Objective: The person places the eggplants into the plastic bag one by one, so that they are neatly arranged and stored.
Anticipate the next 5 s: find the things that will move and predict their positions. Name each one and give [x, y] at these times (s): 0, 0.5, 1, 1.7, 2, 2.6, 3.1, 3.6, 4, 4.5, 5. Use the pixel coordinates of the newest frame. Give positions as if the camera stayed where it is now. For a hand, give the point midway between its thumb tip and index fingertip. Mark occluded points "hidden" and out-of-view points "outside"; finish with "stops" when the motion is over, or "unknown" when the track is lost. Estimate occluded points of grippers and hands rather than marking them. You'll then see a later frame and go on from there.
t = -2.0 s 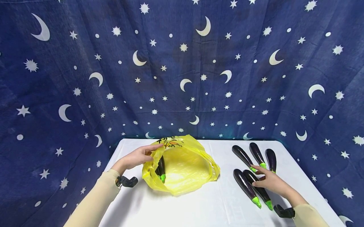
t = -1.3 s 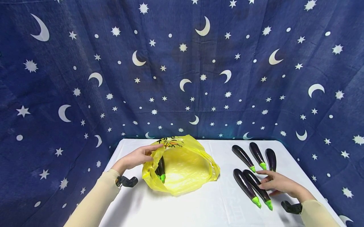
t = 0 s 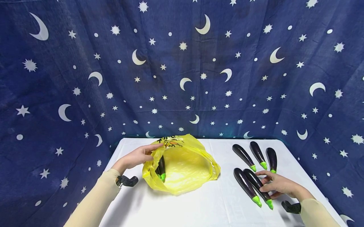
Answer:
dark purple eggplant with green stem: [257, 186] [257, 186] [257, 186] [257, 186] [257, 186] [257, 186] [257, 185] [258, 182] [253, 177] [241, 173] [227, 171]
right hand: [261, 184] [260, 184] [260, 184] [260, 184] [260, 184] [260, 184] [261, 183] [262, 178] [257, 174] [245, 170] [231, 169]

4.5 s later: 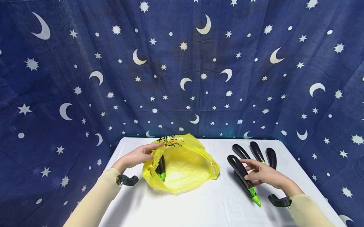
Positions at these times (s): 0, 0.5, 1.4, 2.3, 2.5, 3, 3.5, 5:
dark purple eggplant with green stem: [241, 173] [227, 171] [198, 175] [181, 168] [177, 164] [171, 161] [170, 159] [166, 162]
right hand: [245, 170] [231, 168] [201, 173] [183, 166] [179, 163] [173, 159] [172, 157] [169, 160]

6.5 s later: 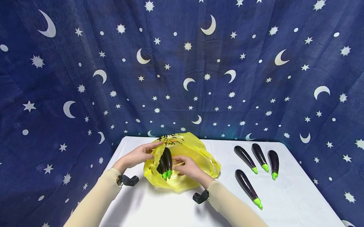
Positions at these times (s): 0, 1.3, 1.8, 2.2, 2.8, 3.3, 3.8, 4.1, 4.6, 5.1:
right hand: [173, 164] [187, 168] [197, 168] [218, 166] [248, 168] [250, 177] [251, 182] stops

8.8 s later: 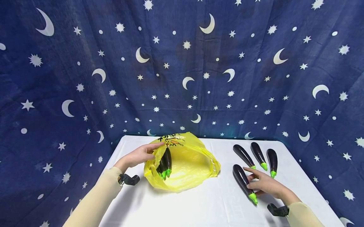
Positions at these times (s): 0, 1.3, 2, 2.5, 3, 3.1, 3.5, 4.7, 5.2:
dark purple eggplant with green stem: [244, 182] [221, 176] [196, 172] [186, 166] [179, 160] [178, 160] [176, 157] stops
right hand: [247, 179] [224, 174] [199, 170] [188, 164] [181, 158] [180, 157] [178, 153] [176, 154] [176, 155]

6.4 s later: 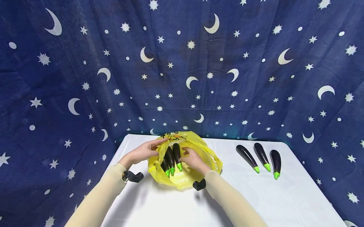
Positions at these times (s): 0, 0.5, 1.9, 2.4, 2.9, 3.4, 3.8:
right hand: [182, 155] [184, 157] [212, 155] [231, 151] [243, 153] [262, 154] [278, 154]

